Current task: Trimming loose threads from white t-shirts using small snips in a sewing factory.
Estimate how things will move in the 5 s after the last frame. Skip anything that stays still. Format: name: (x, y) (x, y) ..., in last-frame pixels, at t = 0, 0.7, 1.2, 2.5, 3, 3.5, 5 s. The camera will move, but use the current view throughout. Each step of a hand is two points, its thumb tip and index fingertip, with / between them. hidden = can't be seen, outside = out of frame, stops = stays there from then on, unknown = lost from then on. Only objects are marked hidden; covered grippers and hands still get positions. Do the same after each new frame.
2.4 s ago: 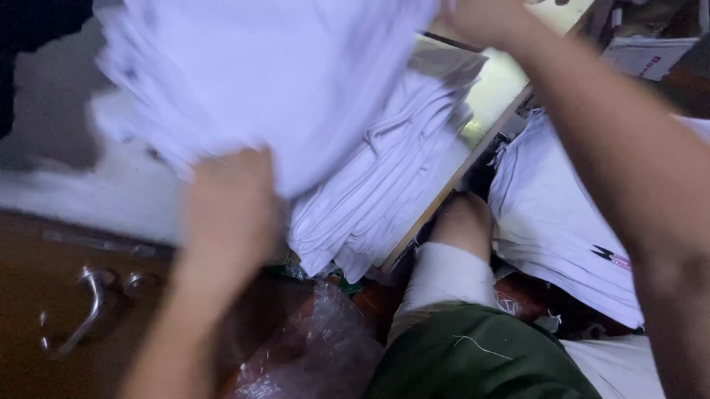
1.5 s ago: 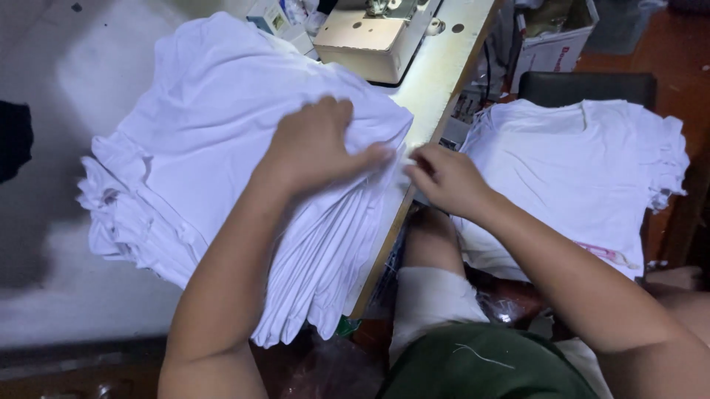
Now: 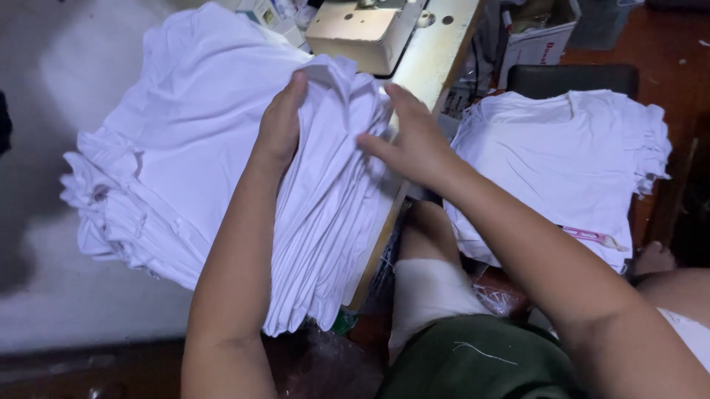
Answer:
stack of white t-shirts: (216, 161) (206, 151) (280, 154) stops
bundle of white t-shirts: (549, 166) (549, 166) (549, 166) (568, 153) (589, 140) (563, 149) (564, 100)
pink thread snips with black blades: (586, 235) (601, 230) (610, 227) hidden (684, 237) (661, 246) hidden
left hand: (296, 73)/(309, 75) (337, 94)/(347, 64) (506, 243)/(493, 225) (581, 243)/(589, 226) (601, 240)/(600, 205) (585, 236)/(584, 221) (495, 109)/(495, 102)
right hand: (353, 153)/(371, 114) (470, 35)/outside (545, 223)/(548, 215) (622, 231)/(632, 238) (635, 211)/(629, 216) (638, 200)/(624, 215) unknown

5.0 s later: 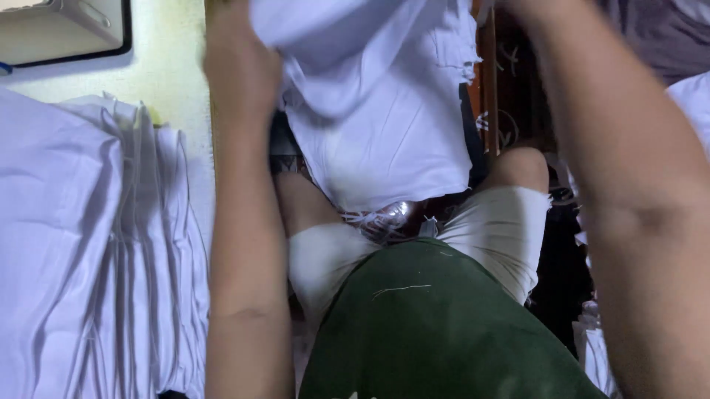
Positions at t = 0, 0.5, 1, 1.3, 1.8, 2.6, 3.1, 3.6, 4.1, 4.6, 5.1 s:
bundle of white t-shirts: (355, 39) (400, 57) (412, 32) (414, 87) (392, 105) (387, 115) (386, 90) (383, 82) (383, 91) (386, 89) (380, 88)
pink thread snips with black blades: hidden hidden hidden hidden hidden hidden (429, 196) (431, 190) (413, 145) (416, 183) (428, 175)
left hand: (284, 76)/(281, 64) (211, 67)/(205, 46) (236, 87)/(236, 62) (335, 162)/(330, 127) (409, 236)/(408, 208) (371, 218)/(375, 215) (391, 195)/(383, 181) (390, 200)/(387, 202) (392, 178)/(391, 196) (400, 179)/(395, 191) (392, 172)/(395, 186)

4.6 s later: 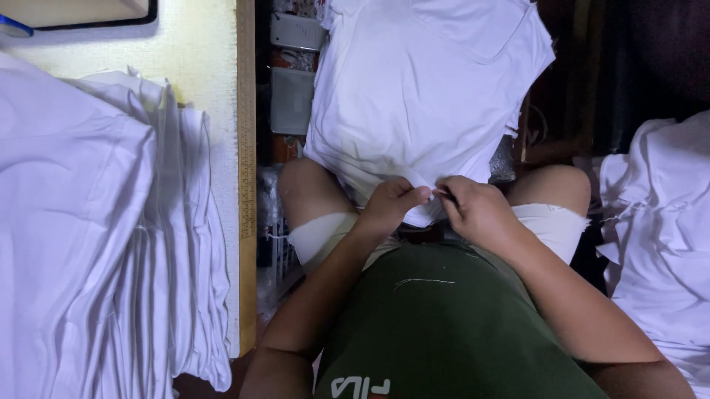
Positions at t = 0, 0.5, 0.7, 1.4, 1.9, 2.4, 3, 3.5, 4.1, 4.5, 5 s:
pink thread snips with black blades: (444, 193) (457, 185) (455, 183) (448, 186) (464, 196) (468, 179) (448, 193) (464, 187) (418, 210) (442, 168) (458, 184)
left hand: (427, 186)/(419, 196) (419, 180)/(420, 193) (420, 179)/(419, 193) (424, 184)/(422, 195) (420, 184)/(419, 202) (422, 184)/(425, 201) (426, 191)/(428, 206) (428, 187)/(426, 205) (365, 179)/(375, 186) (417, 203)/(417, 195) (419, 182)/(414, 198)
right hand: (438, 198)/(438, 185) (452, 196)/(450, 173) (455, 190)/(453, 174) (450, 189)/(450, 184) (444, 205)/(455, 177) (460, 184)/(463, 173) (444, 202)/(450, 190) (456, 182)/(456, 180) (419, 223)/(416, 203) (432, 182)/(429, 183) (438, 187)/(437, 173)

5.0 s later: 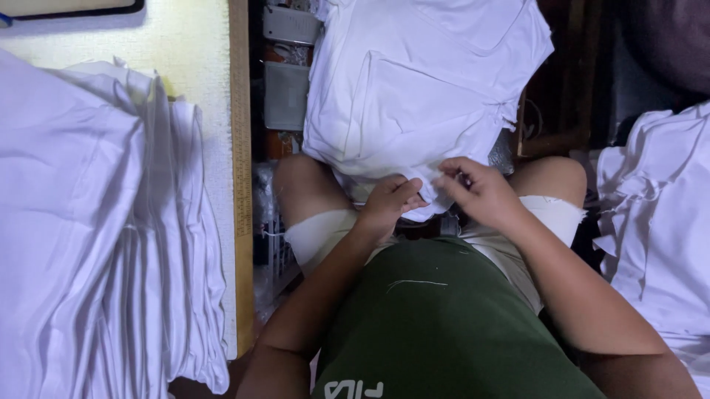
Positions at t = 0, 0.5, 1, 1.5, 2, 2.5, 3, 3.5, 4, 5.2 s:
pink thread snips with black blades: (460, 178) (462, 183) (444, 191) (444, 193) (442, 192) (439, 194) (454, 186) (446, 196) (449, 191) (455, 197)
left hand: (420, 177)/(415, 193) (426, 185)/(421, 202) (425, 190)/(424, 206) (424, 193)/(424, 209) (430, 197)/(424, 215) (428, 197)/(423, 214) (425, 203)/(416, 217) (372, 104)/(353, 78) (403, 204)/(400, 211) (421, 185)/(415, 201)
right hand: (440, 181)/(439, 167) (457, 187)/(454, 178) (441, 199)/(444, 187) (444, 200)/(447, 194) (440, 202)/(448, 194) (439, 202)/(445, 193) (440, 193)/(443, 187) (434, 203)/(435, 190) (435, 194)/(434, 189) (436, 197)/(434, 184)

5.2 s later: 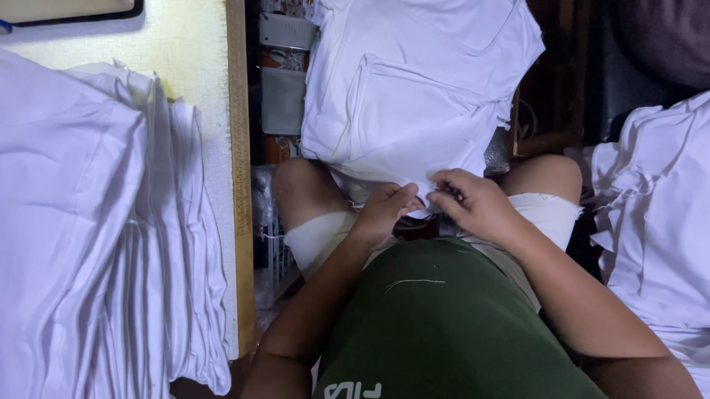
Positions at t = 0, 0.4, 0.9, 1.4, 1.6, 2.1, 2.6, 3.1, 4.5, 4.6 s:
pink thread snips with black blades: (450, 192) (454, 183) (435, 195) (458, 182) (461, 188) (411, 202) (406, 204) (430, 158) (454, 170) (454, 173)
left hand: (417, 182)/(412, 199) (415, 189)/(410, 199) (413, 191)/(412, 204) (417, 187)/(414, 201) (419, 177)/(413, 191) (366, 169)/(374, 174) (370, 176)/(378, 180) (425, 190)/(424, 185) (414, 170)/(410, 183) (413, 169)/(410, 184)
right hand: (433, 193)/(430, 180) (444, 186)/(438, 178) (433, 201)/(435, 189) (453, 190)/(455, 178) (454, 193)/(457, 186) (414, 207)/(413, 192) (411, 209)/(412, 195) (422, 169)/(424, 179) (452, 174)/(449, 168) (451, 181)/(452, 172)

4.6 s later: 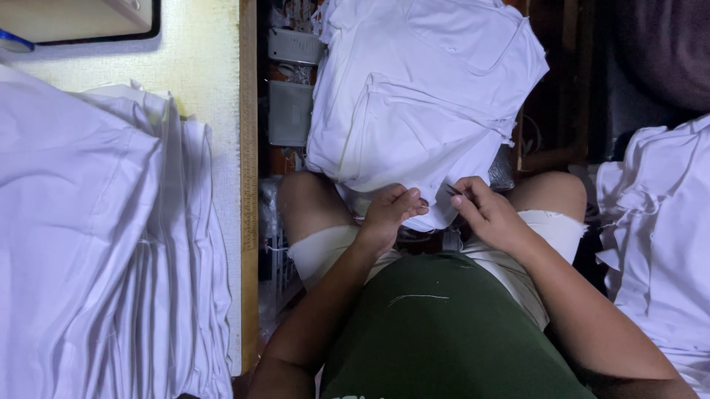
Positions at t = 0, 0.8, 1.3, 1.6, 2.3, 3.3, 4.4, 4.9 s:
pink thread snips with black blades: (457, 192) (441, 200) (444, 203) (443, 201) (446, 203) (441, 202) (443, 206) (466, 185)
left hand: (418, 188)/(414, 202) (419, 193)/(418, 207) (421, 196)/(422, 211) (423, 199)/(424, 210) (423, 198)/(426, 209) (425, 202)/(427, 219) (426, 207)/(418, 225) (428, 210)/(420, 227)
right hand: (455, 200)/(455, 191) (441, 204)/(443, 200) (442, 209)/(447, 202) (441, 205)/(445, 201) (443, 207)/(447, 203) (438, 206)/(445, 202) (445, 215)/(447, 207) (456, 191)/(455, 186)

